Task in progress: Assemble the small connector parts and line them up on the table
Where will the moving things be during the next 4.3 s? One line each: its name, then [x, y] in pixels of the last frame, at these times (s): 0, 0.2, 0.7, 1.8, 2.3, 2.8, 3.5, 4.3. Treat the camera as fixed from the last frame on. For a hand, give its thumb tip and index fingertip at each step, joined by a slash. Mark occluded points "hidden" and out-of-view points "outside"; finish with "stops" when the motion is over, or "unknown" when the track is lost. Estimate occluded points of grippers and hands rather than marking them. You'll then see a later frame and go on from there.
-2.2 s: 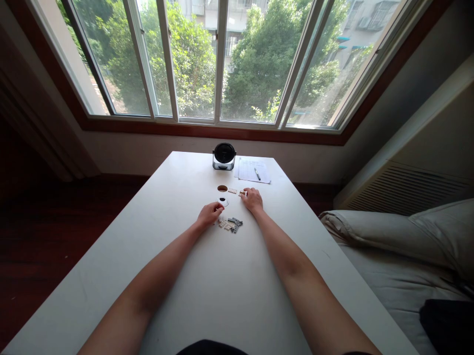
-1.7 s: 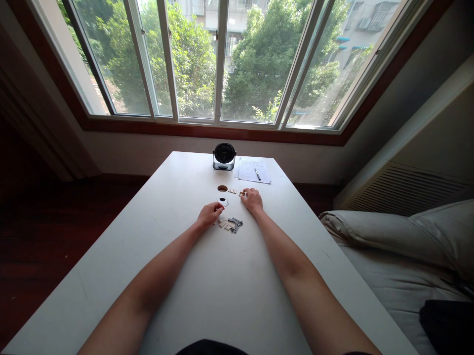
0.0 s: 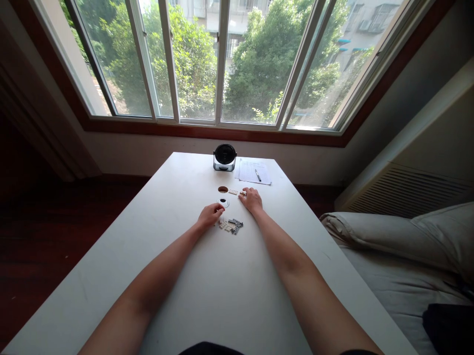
right hand: [241, 196]/[243, 191] [240, 196]/[242, 193] [241, 195]/[242, 193] [240, 195]/[242, 192] [240, 195]/[242, 192] [241, 195]/[243, 192] [243, 192]/[245, 191] [236, 216]/[235, 215]

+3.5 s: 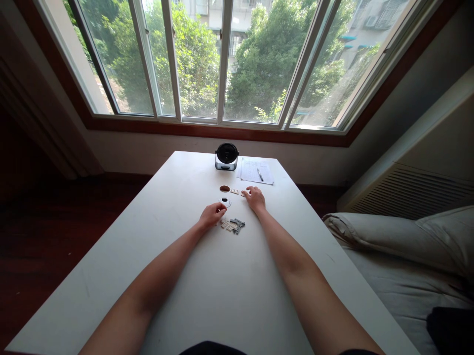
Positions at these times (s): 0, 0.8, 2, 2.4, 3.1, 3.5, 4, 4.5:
bunch of gray connector parts: [238, 226] [238, 226] [237, 228] [238, 228] [235, 231] [236, 236] stops
bunch of beige connector parts: [227, 226] [227, 226] [230, 221] [232, 222] [230, 217] stops
left hand: [225, 211]/[227, 212] [225, 216]/[229, 216] [232, 220]/[231, 217] [232, 223]/[236, 223] [229, 216]/[232, 215] [235, 210]/[235, 210] [230, 198]/[236, 198] [230, 205]/[232, 204]
right hand: [246, 192]/[247, 190] [238, 216]/[237, 215] [239, 220]/[239, 217] [241, 219]/[241, 221] [232, 225]/[231, 228] [246, 209]/[244, 210] [238, 207]/[238, 206] [243, 205]/[240, 206]

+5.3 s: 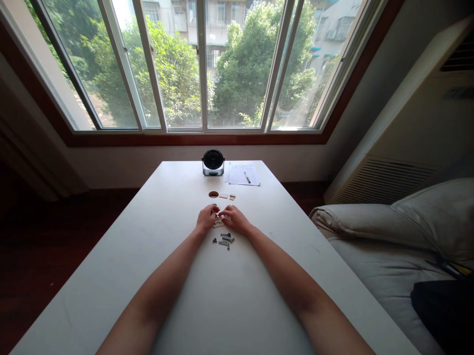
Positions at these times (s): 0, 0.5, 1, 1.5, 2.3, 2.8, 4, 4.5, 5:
right hand: [224, 220]/[219, 217] [223, 218]/[222, 217] [225, 213]/[224, 209] stops

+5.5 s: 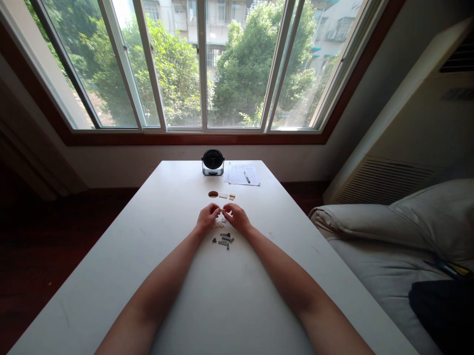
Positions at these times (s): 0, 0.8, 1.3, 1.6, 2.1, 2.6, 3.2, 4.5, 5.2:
left hand: [220, 210]/[220, 211] [221, 210]/[221, 210] [220, 210]/[220, 210] [220, 210]/[220, 208] [221, 211]/[221, 210] [219, 210]/[220, 211] [220, 210]/[221, 211] [213, 213]/[215, 213] [211, 215]/[217, 213]

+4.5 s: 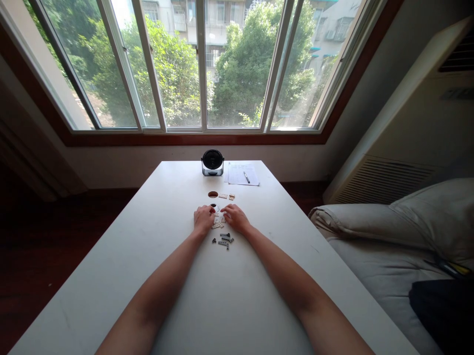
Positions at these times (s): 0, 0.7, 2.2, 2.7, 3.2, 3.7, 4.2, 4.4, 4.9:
small cream connector pin: [221, 211] [220, 214] [240, 200] stops
left hand: [213, 214]/[215, 213] [211, 216]/[217, 213] [214, 216]/[220, 214] [214, 216]/[220, 214] [214, 216]/[220, 214] [213, 219]/[217, 218] [221, 222]/[221, 220] stops
right hand: [226, 215]/[220, 213] [222, 218]/[220, 218] [238, 204]/[240, 199] [240, 201]/[241, 197] [241, 202]/[240, 198] [242, 201]/[242, 193] [239, 203]/[239, 195] stops

